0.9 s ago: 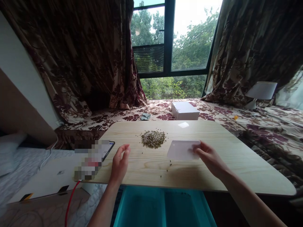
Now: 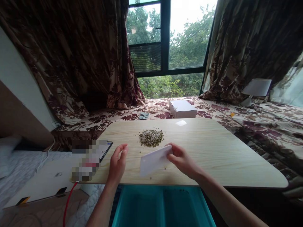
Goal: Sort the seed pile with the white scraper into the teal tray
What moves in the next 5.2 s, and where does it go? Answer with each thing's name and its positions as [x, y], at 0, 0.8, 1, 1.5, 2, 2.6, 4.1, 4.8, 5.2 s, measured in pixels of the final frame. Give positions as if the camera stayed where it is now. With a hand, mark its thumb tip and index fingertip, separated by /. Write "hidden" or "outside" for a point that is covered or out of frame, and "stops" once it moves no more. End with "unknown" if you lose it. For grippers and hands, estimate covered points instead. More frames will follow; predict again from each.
white plastic scraper: [155, 161] [155, 172] [160, 174] [169, 146] [174, 144] [178, 159] [174, 137] [177, 139] [177, 142]
right hand: [168, 157]/[167, 154] [158, 154]/[154, 155] [162, 156]/[158, 157] [178, 143]/[176, 142] [184, 143]/[183, 142] [187, 153]/[186, 153] [179, 135]/[180, 135] [183, 137]/[183, 136] [184, 140]/[184, 139]

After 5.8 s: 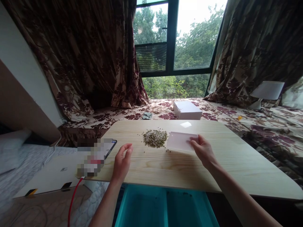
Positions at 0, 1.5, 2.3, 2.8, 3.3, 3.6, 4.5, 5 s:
white plastic scraper: [182, 141] [179, 148] [190, 150] [182, 136] [180, 139] [177, 140] [182, 139] [182, 142]
right hand: [188, 140]/[189, 139] [186, 145]/[185, 144] [199, 149]/[198, 147] [188, 134]/[189, 134] [186, 137]/[187, 137] [183, 138]/[184, 138] [188, 138]/[189, 138] [190, 139]/[191, 139]

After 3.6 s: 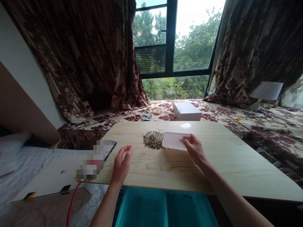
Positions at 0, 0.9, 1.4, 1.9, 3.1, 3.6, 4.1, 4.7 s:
white plastic scraper: [177, 141] [181, 140] [181, 143] [180, 142] [178, 145] [174, 145] [176, 155] [184, 151]
right hand: [183, 140]/[184, 139] [188, 139]/[189, 139] [189, 140]/[190, 141] [188, 140]/[189, 140] [187, 142]/[187, 142] [183, 143]/[183, 143] [184, 148]/[185, 149] [193, 149]/[192, 148]

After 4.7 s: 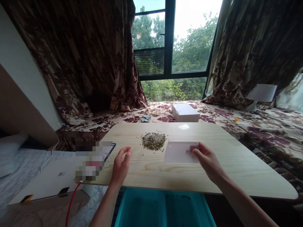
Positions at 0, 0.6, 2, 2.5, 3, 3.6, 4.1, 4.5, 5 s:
white plastic scraper: [182, 152] [174, 140] [175, 145] [180, 144] [183, 144] [181, 149] [176, 147] [177, 149] [172, 148]
right hand: [191, 150]/[190, 149] [180, 138]/[180, 138] [182, 142]/[182, 142] [187, 142]/[187, 141] [188, 144]/[189, 142] [188, 151]/[187, 151] [183, 148]/[182, 149] [182, 150]/[183, 151] [178, 148]/[179, 149]

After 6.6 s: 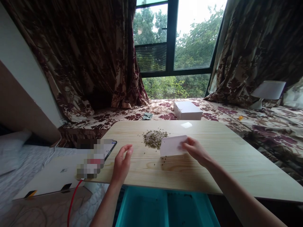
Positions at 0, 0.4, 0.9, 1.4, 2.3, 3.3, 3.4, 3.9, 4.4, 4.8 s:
white plastic scraper: [174, 146] [169, 146] [147, 155] [161, 157] [179, 154] [171, 163] [170, 163] [187, 152] [185, 153] [182, 151]
right hand: [181, 144]/[180, 144] [179, 145]/[175, 143] [157, 148]/[155, 147] [169, 148]/[166, 146] [189, 153]/[190, 153] [184, 159]/[184, 158] [184, 160]/[184, 159] [198, 153]/[197, 152] [194, 151]/[194, 150] [190, 149]/[191, 149]

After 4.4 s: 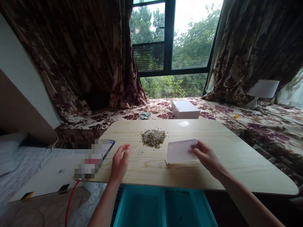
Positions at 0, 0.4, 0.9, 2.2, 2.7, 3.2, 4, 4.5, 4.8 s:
white plastic scraper: [182, 151] [179, 149] [181, 152] [172, 156] [185, 153] [178, 136] [175, 138] stops
right hand: [191, 149]/[191, 148] [187, 147]/[188, 147] [191, 151]/[190, 149] [183, 153]/[183, 153] [195, 150]/[193, 149] [184, 136]/[184, 135] [183, 139]/[182, 138] [181, 139]/[182, 139] [181, 139]/[181, 139]

